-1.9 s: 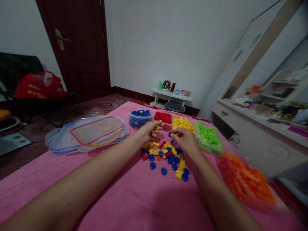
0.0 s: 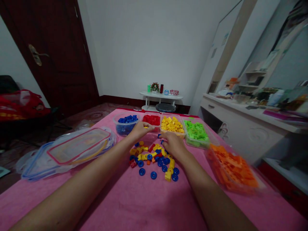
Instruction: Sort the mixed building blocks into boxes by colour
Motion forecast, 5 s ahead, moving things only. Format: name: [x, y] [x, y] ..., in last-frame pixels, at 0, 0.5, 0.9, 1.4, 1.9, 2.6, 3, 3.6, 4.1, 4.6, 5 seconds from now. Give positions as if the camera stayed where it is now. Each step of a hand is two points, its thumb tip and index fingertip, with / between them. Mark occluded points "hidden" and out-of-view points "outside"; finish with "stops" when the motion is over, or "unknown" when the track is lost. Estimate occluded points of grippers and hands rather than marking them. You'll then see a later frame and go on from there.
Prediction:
handful of yellow blocks: [146, 126] [145, 132] [144, 137] [144, 132] [156, 145] [164, 123] hidden hidden hidden hidden hidden
blue square block: [159, 136] [159, 136] [159, 136] [159, 136] [159, 136] [159, 136] [164, 138] [171, 141] [170, 141] [171, 135] [152, 138]
left hand: [155, 128]/[153, 131] [139, 143]/[139, 142] [149, 140]/[146, 140] [141, 120]/[147, 123] [156, 124]/[164, 131] [153, 136]/[156, 136] [157, 154]/[161, 154] [147, 160]/[152, 157] [149, 171]/[155, 167] [162, 158]/[160, 158] [154, 129]/[159, 132]
right hand: [165, 142]/[159, 137] [171, 144]/[168, 146] [158, 146]/[157, 146] [159, 132]/[156, 133] unknown

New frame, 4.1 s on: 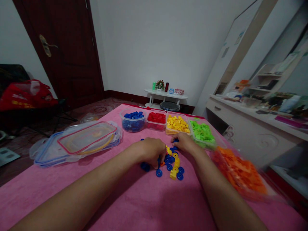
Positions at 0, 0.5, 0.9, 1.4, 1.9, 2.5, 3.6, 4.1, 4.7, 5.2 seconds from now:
blue square block: [176, 140] [177, 134] [159, 135] [136, 106] hidden hidden hidden hidden hidden hidden
handful of yellow blocks: hidden hidden hidden hidden [157, 149] [152, 145] [171, 128] [184, 128] hidden hidden
left hand: [156, 168]/[161, 164] [169, 156]/[167, 156] [162, 127]/[166, 130] [139, 99]/[141, 103] [141, 141]/[149, 140] [144, 149]/[147, 146] [170, 129]/[173, 125] [164, 135]/[169, 132] [157, 147]/[161, 147] [144, 151]/[147, 151]
right hand: [175, 145]/[172, 143] [175, 137]/[173, 135] [162, 130]/[160, 124] [162, 130]/[159, 129] [161, 149]/[156, 147] [155, 145]/[151, 143] [171, 124]/[166, 127] [185, 120]/[178, 121] [168, 132]/[167, 132] [171, 152]/[168, 153]

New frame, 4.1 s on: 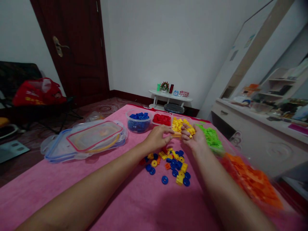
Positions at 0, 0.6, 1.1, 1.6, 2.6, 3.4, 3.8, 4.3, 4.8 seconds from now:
red square block: [142, 161] [142, 161] [142, 161] [147, 170] hidden hidden hidden hidden hidden
handful of orange blocks: hidden hidden hidden hidden hidden [169, 149] [168, 150] [170, 158] [169, 145]
left hand: [171, 138]/[175, 134] [162, 149]/[166, 150] [150, 153]/[153, 152] [142, 168]/[148, 170] [163, 116]/[164, 113] [154, 143]/[160, 142] [156, 148]/[158, 148] [158, 164]/[163, 163] [160, 166]/[161, 162]
right hand: [192, 123]/[185, 123] [174, 134]/[173, 135] [176, 155]/[173, 155] [173, 165]/[164, 162] [177, 154]/[174, 153] [175, 151]/[170, 149] [174, 153]/[169, 151] [175, 159]/[171, 158] [174, 147]/[170, 146]

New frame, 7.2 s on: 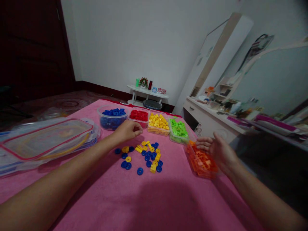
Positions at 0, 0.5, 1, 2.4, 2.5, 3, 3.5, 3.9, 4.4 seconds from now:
handful of blue blocks: hidden hidden hidden hidden hidden [156, 138] [141, 136] [116, 107] hidden
left hand: [141, 132]/[141, 134] [135, 137]/[138, 138] [129, 136]/[131, 135] [136, 145]/[137, 144] [134, 149]/[135, 146] [138, 143]/[141, 143] [147, 127]/[147, 132] [121, 97]/[122, 102] [121, 151]/[124, 145]
right hand: [212, 132]/[200, 141] [153, 138]/[150, 137] [158, 143]/[153, 141] [154, 145]/[151, 145] [154, 147]/[153, 146] [156, 141]/[155, 141] [147, 129]/[148, 126] [150, 129]/[149, 130] [143, 148]/[137, 147]

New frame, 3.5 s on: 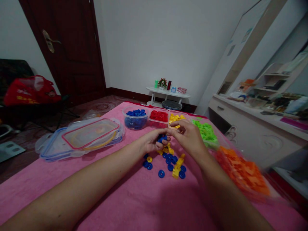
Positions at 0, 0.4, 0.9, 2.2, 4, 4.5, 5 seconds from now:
handful of blue blocks: [162, 138] [138, 109] hidden hidden hidden hidden hidden
handful of yellow blocks: hidden [160, 151] [160, 151] [164, 143] [182, 112] hidden hidden
left hand: [168, 129]/[169, 133] [142, 99]/[143, 104] [143, 151]/[146, 145] [158, 140]/[160, 139] [168, 139]/[169, 135] [170, 154]/[176, 147] [164, 147]/[165, 147]
right hand: [169, 130]/[169, 128] [172, 131]/[170, 131] [164, 150]/[158, 149] [164, 146]/[163, 144] [198, 99]/[185, 102] [178, 147]/[178, 142] [169, 151]/[169, 150]

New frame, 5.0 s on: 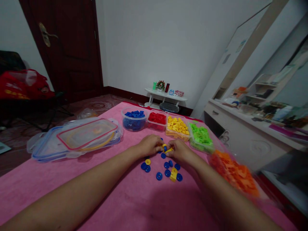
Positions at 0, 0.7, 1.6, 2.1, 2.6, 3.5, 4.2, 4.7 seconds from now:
handful of yellow blocks: [167, 149] hidden [167, 138] [174, 128] [179, 121] hidden hidden hidden
chunky yellow blocks: [174, 175] [174, 175] [174, 175] [174, 175] [174, 175] [168, 154] [168, 134] [163, 147]
left hand: [162, 150]/[163, 149] [155, 134]/[156, 134] [167, 130]/[169, 125] [177, 142]/[180, 140] [161, 133]/[164, 132] [147, 169]/[150, 166] [149, 149]/[155, 148] [159, 139]/[161, 139]
right hand: [167, 153]/[167, 152] [165, 140]/[162, 137] [167, 132]/[165, 131] unknown

